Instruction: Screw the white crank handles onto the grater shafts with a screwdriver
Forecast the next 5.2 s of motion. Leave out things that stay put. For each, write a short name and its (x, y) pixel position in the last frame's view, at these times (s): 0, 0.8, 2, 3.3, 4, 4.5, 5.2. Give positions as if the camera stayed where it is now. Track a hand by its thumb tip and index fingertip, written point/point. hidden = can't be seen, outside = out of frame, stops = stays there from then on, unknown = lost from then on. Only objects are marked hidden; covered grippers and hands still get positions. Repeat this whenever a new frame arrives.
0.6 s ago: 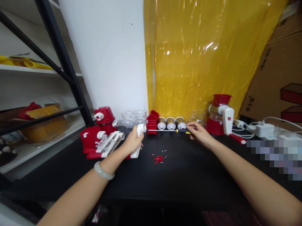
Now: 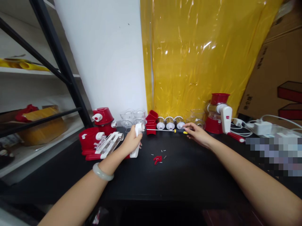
left hand: (142, 135)/(140, 129) (143, 135)/(140, 129) (142, 133)/(139, 127) (143, 134)/(140, 128) (146, 140)/(145, 129) (147, 140)/(146, 130) (150, 143)/(148, 132)
right hand: (184, 129)/(185, 127) (189, 123)/(188, 123) (185, 127)/(186, 127) stops

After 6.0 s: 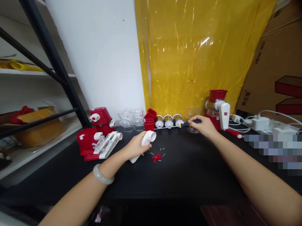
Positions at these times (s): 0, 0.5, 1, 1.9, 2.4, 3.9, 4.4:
white crank handle with red grip: (144, 143) (136, 135) (138, 133) (138, 133) (138, 133) (126, 131) (131, 126)
long black and yellow screwdriver: (176, 126) (171, 124) (171, 124) (171, 125) (170, 126) (169, 130) (171, 127)
left hand: (152, 145)/(152, 135) (142, 129)/(139, 124) (143, 129)/(139, 122) (142, 128)/(138, 123) (142, 129)/(138, 123) (135, 129)/(121, 124) (134, 129)/(127, 117)

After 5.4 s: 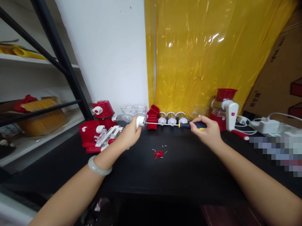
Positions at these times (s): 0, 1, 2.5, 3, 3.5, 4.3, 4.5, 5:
white crank handle with red grip: (138, 125) (136, 120) (136, 123) (140, 123) (139, 125) (145, 127) (145, 129) (142, 129)
long black and yellow screwdriver: (175, 125) (174, 123) (170, 125) (174, 128) (174, 127) (178, 132) (177, 133) (174, 130)
left hand: (140, 127)/(140, 118) (141, 123)/(134, 110) (140, 125)/(138, 115) (142, 126)/(141, 115) (140, 127)/(140, 118) (145, 131)/(145, 119) (146, 132)/(146, 122) (143, 134)/(143, 126)
right hand: (190, 124)/(193, 125) (189, 121)/(191, 129) (185, 123)/(185, 127) (188, 122)/(190, 133) (191, 124)/(192, 132) (187, 125)/(192, 138) (186, 128)/(190, 139) (188, 124)/(191, 135)

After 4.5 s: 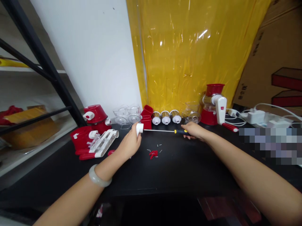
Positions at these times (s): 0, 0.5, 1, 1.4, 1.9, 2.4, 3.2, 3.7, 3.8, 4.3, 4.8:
white crank handle with red grip: (139, 130) (136, 130) (132, 133) (132, 128) (128, 127) (129, 130) (131, 135) (134, 132) (134, 131) (132, 133) (132, 142)
long black and yellow screwdriver: (171, 131) (167, 129) (167, 125) (168, 127) stops
left hand: (139, 133)/(139, 123) (137, 135)/(137, 127) (137, 129)/(136, 120) (138, 128)/(129, 119) (134, 127)/(125, 120) unknown
right hand: (180, 125)/(184, 136) (180, 122)/(184, 132) (182, 120)/(183, 125) (187, 121)/(188, 127) (185, 122)/(187, 127) (179, 121)/(184, 132) (184, 123)/(186, 130) (179, 120)/(181, 128) (178, 122)/(182, 134) (181, 122)/(186, 132) (180, 122)/(184, 128)

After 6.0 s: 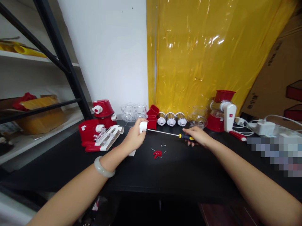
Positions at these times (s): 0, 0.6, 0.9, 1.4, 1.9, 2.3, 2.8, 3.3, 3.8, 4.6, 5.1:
white crank handle with red grip: (141, 131) (136, 140) (141, 132) (137, 140) (137, 131) (136, 125) (134, 125) (136, 129) (136, 130) (136, 128) (138, 126)
long black and yellow screwdriver: (175, 135) (174, 131) (175, 134) (175, 130) (173, 129) (177, 129) (177, 130) (177, 132) (178, 133) (180, 131) (178, 128)
left hand: (143, 134)/(146, 123) (144, 136)/(145, 125) (144, 135)/(146, 124) (145, 137)/(146, 126) (143, 128)/(140, 117) (142, 127)/(134, 116) (141, 126)/(133, 119) (144, 129)/(137, 124) (143, 130)/(138, 126) (143, 129)/(139, 122) (143, 130)/(143, 119)
right hand: (182, 129)/(186, 138) (187, 127)/(190, 133) (184, 127)/(186, 136) (190, 126)/(192, 132) (187, 122)/(187, 129) (194, 123)/(196, 132) (195, 127)/(195, 131) (189, 124)/(194, 133) (189, 125)/(196, 137) (195, 124)/(198, 131) (193, 127)/(195, 130)

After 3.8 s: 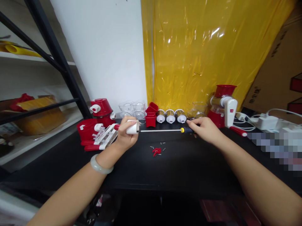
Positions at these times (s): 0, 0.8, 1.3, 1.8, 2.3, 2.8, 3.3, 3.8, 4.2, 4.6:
white crank handle with red grip: (133, 129) (134, 126) (136, 124) (139, 126) (139, 126) (133, 138) (144, 128) (133, 138) (136, 135) (139, 126)
left hand: (140, 128)/(134, 124) (140, 127)/(135, 120) (141, 128)/(140, 117) (141, 130)/(143, 119) (139, 129)/(143, 119) (142, 132)/(142, 122) (143, 132)/(146, 121) (141, 133)/(142, 123) (142, 132)/(143, 121) (139, 129)/(143, 119)
right hand: (187, 122)/(194, 134) (194, 120)/(196, 128) (191, 124)/(193, 127) (185, 122)/(190, 130) (185, 123)/(189, 136) (189, 122)/(192, 127) (188, 121)/(190, 128) (188, 125)/(191, 128) (186, 118)/(187, 124) (185, 122)/(190, 134)

